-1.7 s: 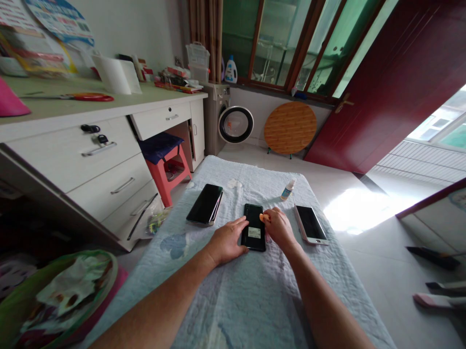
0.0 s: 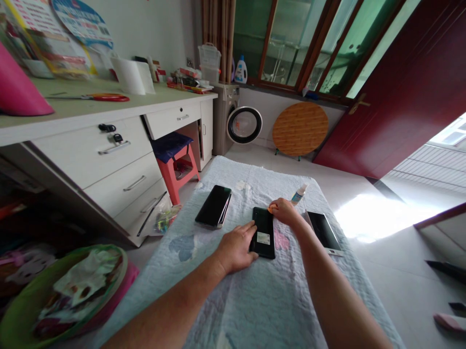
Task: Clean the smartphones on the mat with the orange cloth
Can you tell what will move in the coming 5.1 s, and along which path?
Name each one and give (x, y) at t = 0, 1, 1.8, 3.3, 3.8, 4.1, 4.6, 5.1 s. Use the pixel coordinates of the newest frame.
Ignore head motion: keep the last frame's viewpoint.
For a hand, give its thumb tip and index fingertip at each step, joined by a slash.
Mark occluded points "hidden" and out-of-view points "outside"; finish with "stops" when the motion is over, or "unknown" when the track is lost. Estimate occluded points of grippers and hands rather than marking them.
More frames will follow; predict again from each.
orange cloth: (272, 207) (266, 224) (260, 209) (271, 209) (263, 214) (259, 226) (264, 230) (270, 216)
left hand: (255, 257)/(259, 227) (256, 257)/(260, 227) (256, 257)/(259, 228) (256, 257)/(260, 228) (256, 257)/(260, 227) (256, 258)/(257, 215) (257, 258)/(260, 226) (256, 257)/(261, 225)
right hand: (274, 208)/(270, 213) (266, 223)/(265, 224) (263, 209)/(257, 211) (273, 210)/(270, 210) (265, 214)/(259, 214) (257, 224)/(253, 229) (263, 230)/(258, 233) (273, 219)/(268, 219)

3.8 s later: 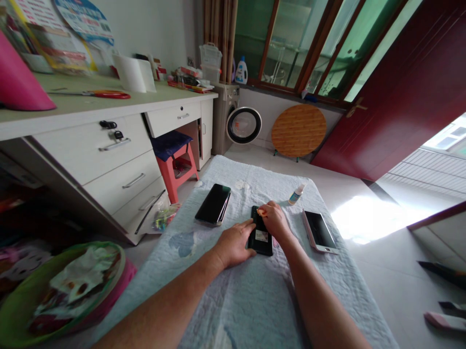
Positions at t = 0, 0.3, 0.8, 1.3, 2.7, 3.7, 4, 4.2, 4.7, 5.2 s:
orange cloth: (261, 212) (257, 224) (262, 228) (269, 215) (263, 221) (255, 220) (252, 213) (249, 211) (252, 208) (254, 203)
left hand: (254, 254)/(259, 225) (254, 255)/(255, 213) (255, 255)/(258, 224) (255, 254)/(259, 223) (255, 255)/(259, 224) (256, 254)/(259, 224) (256, 255)/(258, 225) stops
right hand: (264, 213)/(258, 212) (255, 222)/(252, 227) (261, 228)/(256, 231) (271, 217)/(266, 217) (261, 221)/(260, 222) (255, 220)/(250, 223) (255, 214)/(250, 215) (251, 213)/(250, 216) (251, 210)/(251, 214) (258, 205)/(254, 207)

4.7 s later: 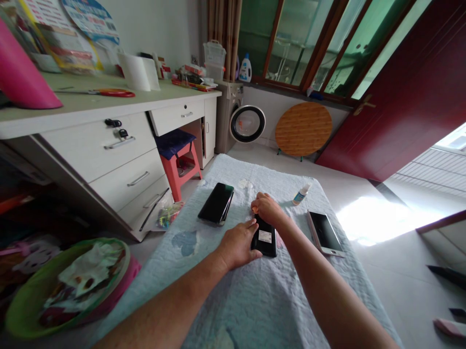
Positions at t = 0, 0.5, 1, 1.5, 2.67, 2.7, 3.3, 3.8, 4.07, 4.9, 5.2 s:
orange cloth: (255, 207) (257, 203) (271, 206) (276, 212) (282, 214) (282, 214) (280, 222) (280, 235) (281, 239) (282, 251) (281, 251)
right hand: (254, 209)/(254, 213) (262, 204)/(257, 206) (271, 207)/(270, 211) (277, 212)/(276, 217) (282, 216)/(280, 213) (282, 215)/(282, 211) (280, 225)/(279, 233) (282, 240)/(283, 246) (283, 245)/(286, 252) (283, 257)/(287, 261) (278, 256)/(277, 256)

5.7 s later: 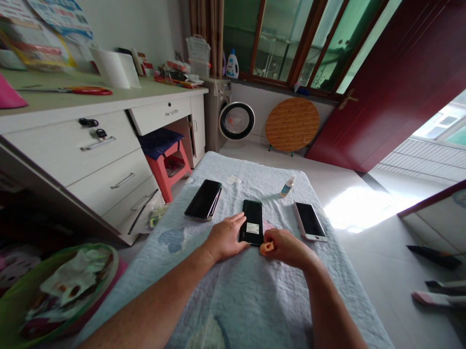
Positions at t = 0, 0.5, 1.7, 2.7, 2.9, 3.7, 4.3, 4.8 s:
orange cloth: (267, 248) (257, 251) (252, 251) (257, 251) (262, 251) (244, 237) (245, 226) (246, 236)
left hand: (247, 244)/(247, 218) (244, 234)/(247, 218) (242, 233)/(248, 219) (243, 233)/(248, 218) (243, 234)/(247, 218) (248, 240)/(248, 209) (247, 244)/(246, 206) (247, 241)/(244, 205)
right hand: (269, 252)/(268, 250) (260, 249)/(260, 248) (256, 248)/(255, 245) (259, 246)/(258, 246) (266, 245)/(264, 246) (242, 233)/(239, 237) (244, 225)/(240, 225) (241, 237)/(238, 236)

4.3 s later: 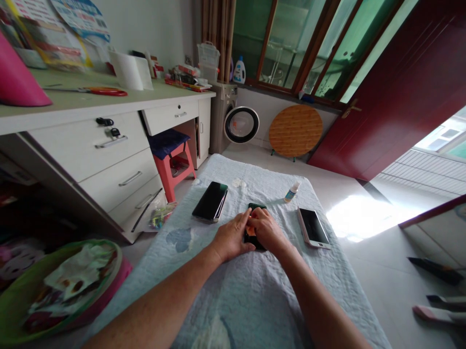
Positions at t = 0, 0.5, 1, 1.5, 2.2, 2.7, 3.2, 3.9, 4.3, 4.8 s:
orange cloth: (250, 230) (251, 240) (252, 215) (250, 206) (250, 239) (250, 220) (248, 208) (250, 241) (250, 224) (250, 206)
left hand: (252, 248)/(252, 210) (252, 244)/(250, 209) (253, 245)/(251, 207) (255, 245)/(251, 204) (250, 249)/(246, 204) (252, 249)/(248, 212) (253, 248)/(249, 215) (252, 248)/(247, 222) stops
right hand: (249, 228)/(245, 228) (246, 240)/(243, 239) (251, 215)/(250, 219) (249, 208)/(246, 209) (248, 239)/(242, 242) (249, 218)/(242, 218) (250, 210)/(244, 209) (246, 238)/(241, 240) (250, 221)/(241, 223) (252, 206)/(245, 207)

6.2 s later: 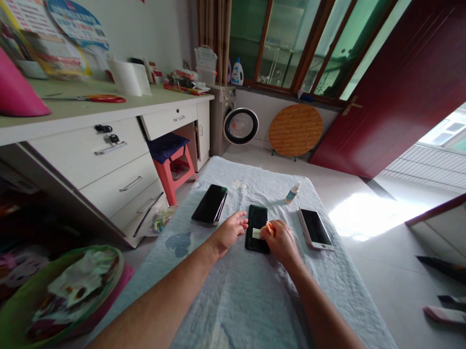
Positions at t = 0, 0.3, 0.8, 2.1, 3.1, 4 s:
orange cloth: (268, 227) (269, 228) (273, 227) (281, 227) (282, 233) (282, 229)
left hand: (243, 233)/(247, 214) (245, 227)/(246, 212) (241, 209)/(252, 210) (240, 209)/(249, 211) (243, 212)/(249, 211) (243, 213)/(249, 211)
right hand: (266, 228)/(269, 236) (266, 228)/(269, 237) (271, 226)/(265, 223) (278, 229)/(279, 237) (284, 224)/(285, 230) (282, 220)/(283, 214)

